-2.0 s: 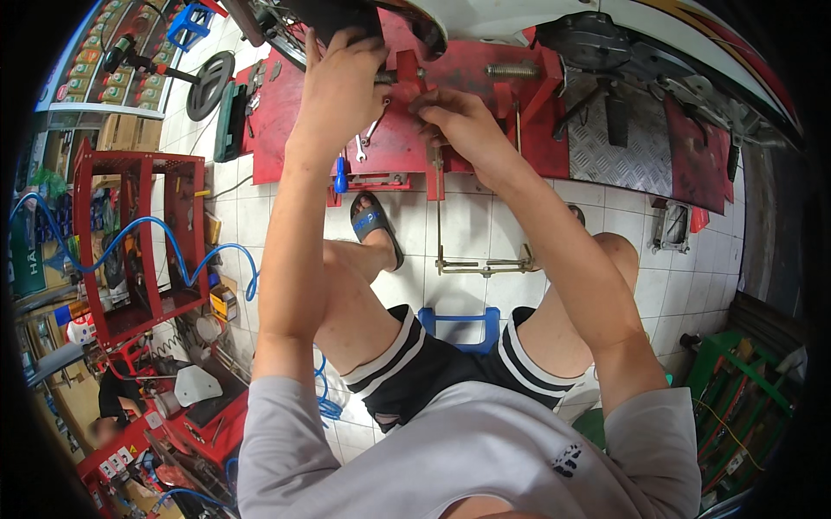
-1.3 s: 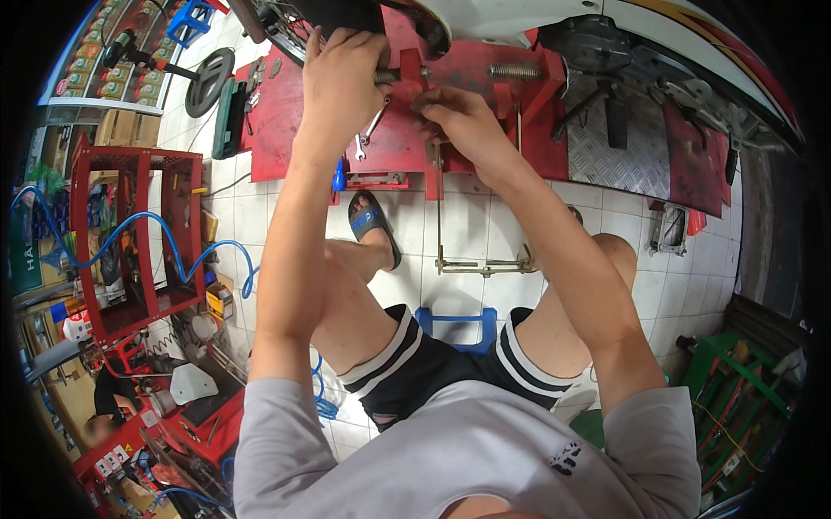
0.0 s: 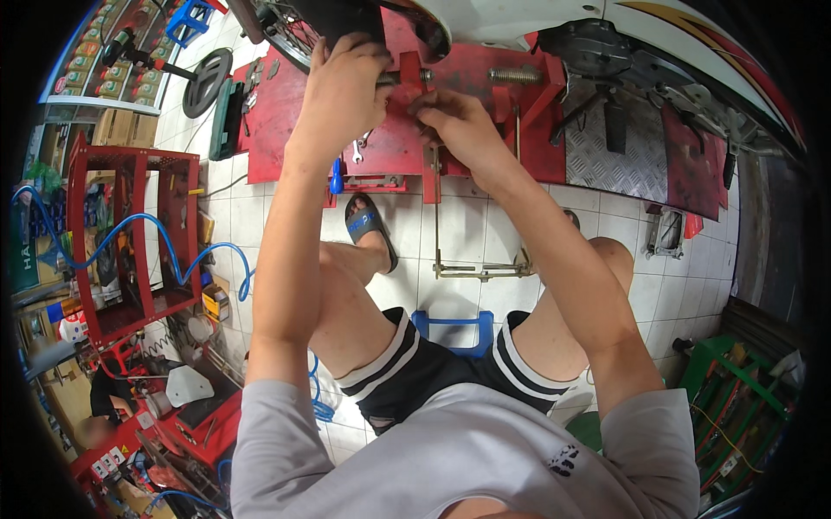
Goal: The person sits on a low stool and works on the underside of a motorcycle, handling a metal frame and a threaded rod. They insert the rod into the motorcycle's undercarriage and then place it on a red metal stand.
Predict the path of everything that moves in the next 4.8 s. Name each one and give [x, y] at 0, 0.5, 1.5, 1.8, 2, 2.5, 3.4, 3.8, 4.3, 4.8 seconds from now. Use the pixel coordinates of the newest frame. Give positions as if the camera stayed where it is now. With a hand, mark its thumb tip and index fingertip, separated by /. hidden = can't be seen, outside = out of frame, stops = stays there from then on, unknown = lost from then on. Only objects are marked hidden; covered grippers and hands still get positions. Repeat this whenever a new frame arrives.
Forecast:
left hand: [384, 82]/[388, 56] [392, 90]/[394, 61] [341, 50]/[359, 62] [306, 42]/[351, 40] [298, 40]/[345, 36] [318, 45]/[356, 43] [311, 48]/[346, 43] [312, 43]/[351, 39] [315, 44]/[350, 40] [319, 46]/[353, 46]
right hand: [424, 112]/[410, 110] [435, 113]/[425, 111] [432, 102]/[426, 107] [418, 92]/[436, 77] [417, 92]/[431, 72] [415, 94]/[426, 75] stops

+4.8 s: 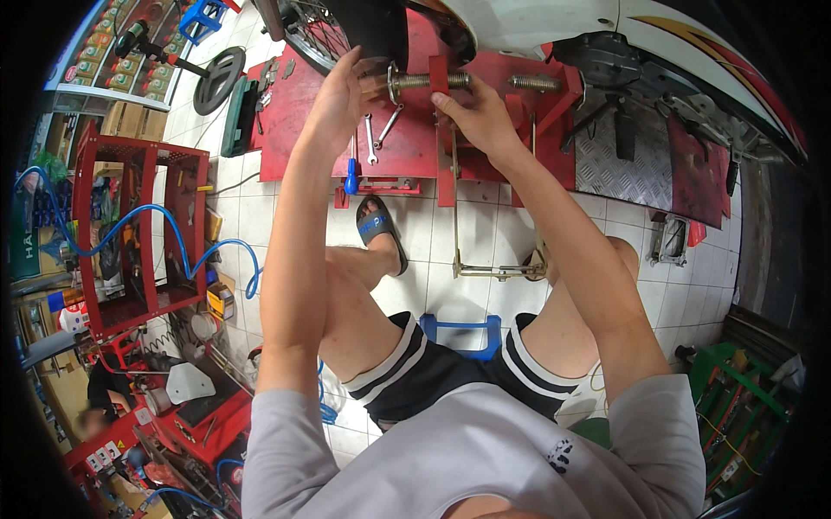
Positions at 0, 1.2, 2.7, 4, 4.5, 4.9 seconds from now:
threaded metal rod with disc end: [428, 80] [433, 80] [436, 81] [441, 80] [447, 80] [450, 80]
right hand: [432, 99]/[443, 83] [456, 76]/[435, 89] [440, 81]/[437, 91] stops

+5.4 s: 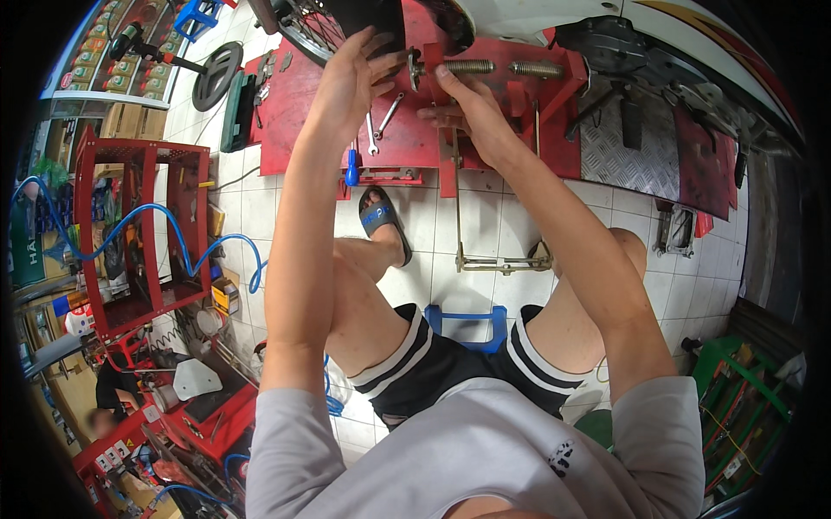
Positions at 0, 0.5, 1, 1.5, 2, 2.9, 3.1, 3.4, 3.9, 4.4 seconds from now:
threaded metal rod with disc end: [452, 67] [454, 67] [460, 66] [468, 66] [465, 66] [465, 62] [482, 60] [477, 58] hidden hidden
left hand: [349, 30]/[386, 32] [333, 30]/[379, 28] [361, 28]/[396, 26] [371, 24]/[406, 33] [372, 29]/[398, 34] [427, 71]/[425, 42] [438, 67]/[433, 40] [436, 73]/[426, 48] [391, 93]/[383, 64] [345, 221]/[338, 206]
right hand: [437, 68]/[434, 74] [435, 69]/[434, 75] [445, 67]/[437, 80] [449, 66]/[440, 75] [448, 66]/[437, 81] [446, 64]/[430, 82] [454, 62]/[437, 83] [454, 99]/[448, 93] [567, 204]/[561, 172] [665, 337]/[669, 327]

